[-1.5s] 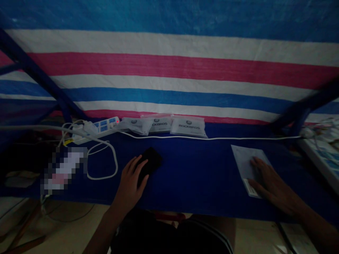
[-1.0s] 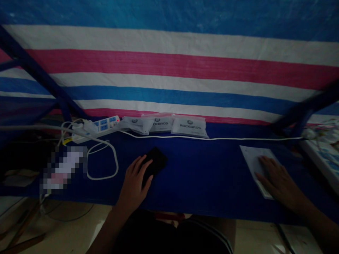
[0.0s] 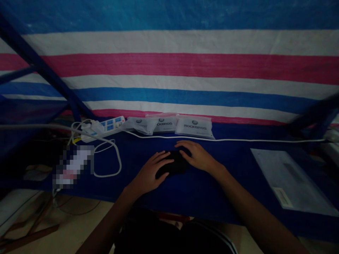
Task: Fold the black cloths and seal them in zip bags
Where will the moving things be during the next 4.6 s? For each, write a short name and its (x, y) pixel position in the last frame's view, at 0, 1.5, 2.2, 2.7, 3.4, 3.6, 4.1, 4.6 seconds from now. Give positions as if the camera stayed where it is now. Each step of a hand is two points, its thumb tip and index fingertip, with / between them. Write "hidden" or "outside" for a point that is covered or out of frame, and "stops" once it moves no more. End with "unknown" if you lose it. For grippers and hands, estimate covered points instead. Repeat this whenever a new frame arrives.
black folded cloth: (173, 163) (172, 166) (172, 169) (172, 172) (144, 164) (114, 159) stops
left hand: (168, 172)/(175, 161) (163, 162)/(161, 148) (159, 157)/(159, 149) (155, 163)/(157, 153) (140, 174)/(142, 163) (118, 164)/(115, 156) (152, 162)/(155, 161) (142, 132)/(150, 123)
right hand: (180, 152)/(174, 148) (180, 157)/(179, 157) (179, 158)/(182, 158) (183, 163)/(179, 158) (185, 159)/(183, 158) (185, 159)/(183, 159) (186, 157)/(185, 157) (187, 154)/(186, 154)

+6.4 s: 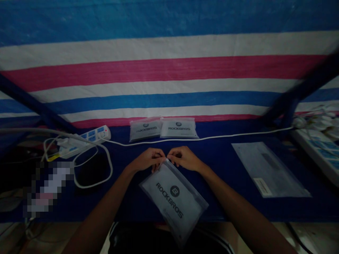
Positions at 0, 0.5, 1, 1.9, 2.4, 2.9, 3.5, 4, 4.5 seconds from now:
frosted ROCKBROS zip bag: (173, 199) (173, 196) (171, 196) (160, 170) (157, 167) (159, 172) (161, 179) (160, 184) (162, 184)
left hand: (167, 160)/(164, 162) (165, 159)/(161, 162) (163, 158)/(157, 160) (147, 142)/(144, 146) (144, 139)/(139, 146) (148, 141)/(146, 146) (157, 147)/(154, 150) (159, 150)/(157, 154) (159, 151)/(160, 153)
right hand: (167, 157)/(169, 162) (163, 160)/(167, 163) (163, 163)/(169, 164) (177, 159)/(185, 160) (185, 160)/(192, 160) (181, 162)/(185, 166) (171, 166)/(170, 166) (162, 181)/(169, 182) (163, 179)/(171, 179)

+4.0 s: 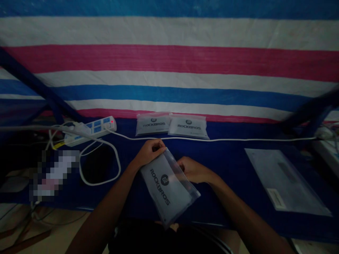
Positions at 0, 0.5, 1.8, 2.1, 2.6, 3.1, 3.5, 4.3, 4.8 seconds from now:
frosted ROCKBROS zip bag: (168, 186) (170, 186) (177, 171) (170, 187) (174, 194) (174, 194) (174, 194) (178, 186) (186, 193)
black folded cloth: hidden hidden (188, 142) (193, 137) (171, 149) (118, 163) (107, 164) (109, 168) (109, 168)
left hand: (167, 148)/(164, 151) (167, 149)/(167, 151) (163, 145)/(164, 150) (167, 151)/(167, 155) (166, 145)/(166, 135) (117, 157)/(113, 150) (106, 159)/(106, 143) (171, 183)/(171, 163) (176, 189)/(177, 167)
right hand: (169, 182)/(175, 182) (170, 179)/(177, 180) (192, 143)/(193, 139) (200, 134)/(202, 131) (179, 151)/(183, 144) (181, 151)/(180, 146) (181, 152)/(179, 148) (183, 151)/(187, 149) (190, 168)/(196, 170)

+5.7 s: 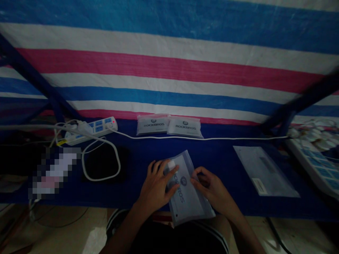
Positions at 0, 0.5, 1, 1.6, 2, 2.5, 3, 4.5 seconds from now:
frosted ROCKBROS zip bag: (186, 187) (234, 177) (267, 169) stops
frosted ROCKBROS zip bag: (185, 126) (185, 126) (185, 126) (185, 127) (184, 130) (179, 172) (183, 179) (180, 173)
left hand: (177, 184)/(180, 167) (172, 178)/(175, 165) (172, 177)/(175, 165) (172, 177)/(175, 165) (172, 176)/(175, 166) (163, 170)/(167, 160) (175, 166)/(178, 159) (179, 146)/(176, 149)

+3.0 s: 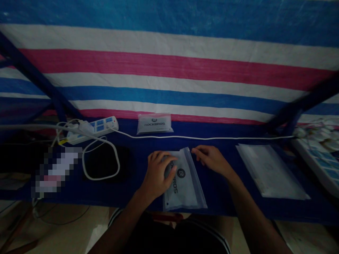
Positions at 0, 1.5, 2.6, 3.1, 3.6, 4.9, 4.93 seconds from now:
frosted ROCKBROS zip bag: (183, 179) (180, 172) (177, 156) (177, 155) (180, 160) (181, 165) (182, 165)
left hand: (175, 166)/(178, 159) (180, 146)/(176, 149) (166, 133)/(166, 137) (167, 133)/(166, 137) (172, 136)/(172, 139) stops
right hand: (191, 150)/(194, 158) (179, 145)/(184, 150) (194, 157)/(202, 159) (200, 158)/(205, 163) (188, 151)/(187, 149) (177, 159)/(178, 159) (177, 159)/(177, 158)

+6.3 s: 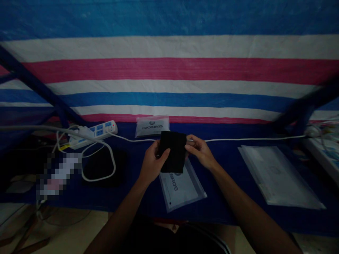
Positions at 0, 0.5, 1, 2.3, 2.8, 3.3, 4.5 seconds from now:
frosted ROCKBROS zip bag: (182, 183) (182, 183) (182, 183) (177, 178) (232, 175) (273, 173) (271, 176)
frosted ROCKBROS zip bag: (152, 126) (152, 126) (152, 126) (152, 126) (152, 126) (152, 126) (162, 131)
black folded cloth: (173, 152) (102, 157) (94, 164) stops
left hand: (169, 148)/(167, 144) (103, 157)/(101, 155) (92, 163)/(92, 162) (176, 192)/(180, 174) (175, 191)/(176, 173) (174, 191)/(176, 177) (169, 187)/(175, 177)
right hand: (184, 145)/(183, 142) (186, 143)/(184, 144) (185, 143)/(184, 145) (181, 162)/(178, 150) unknown

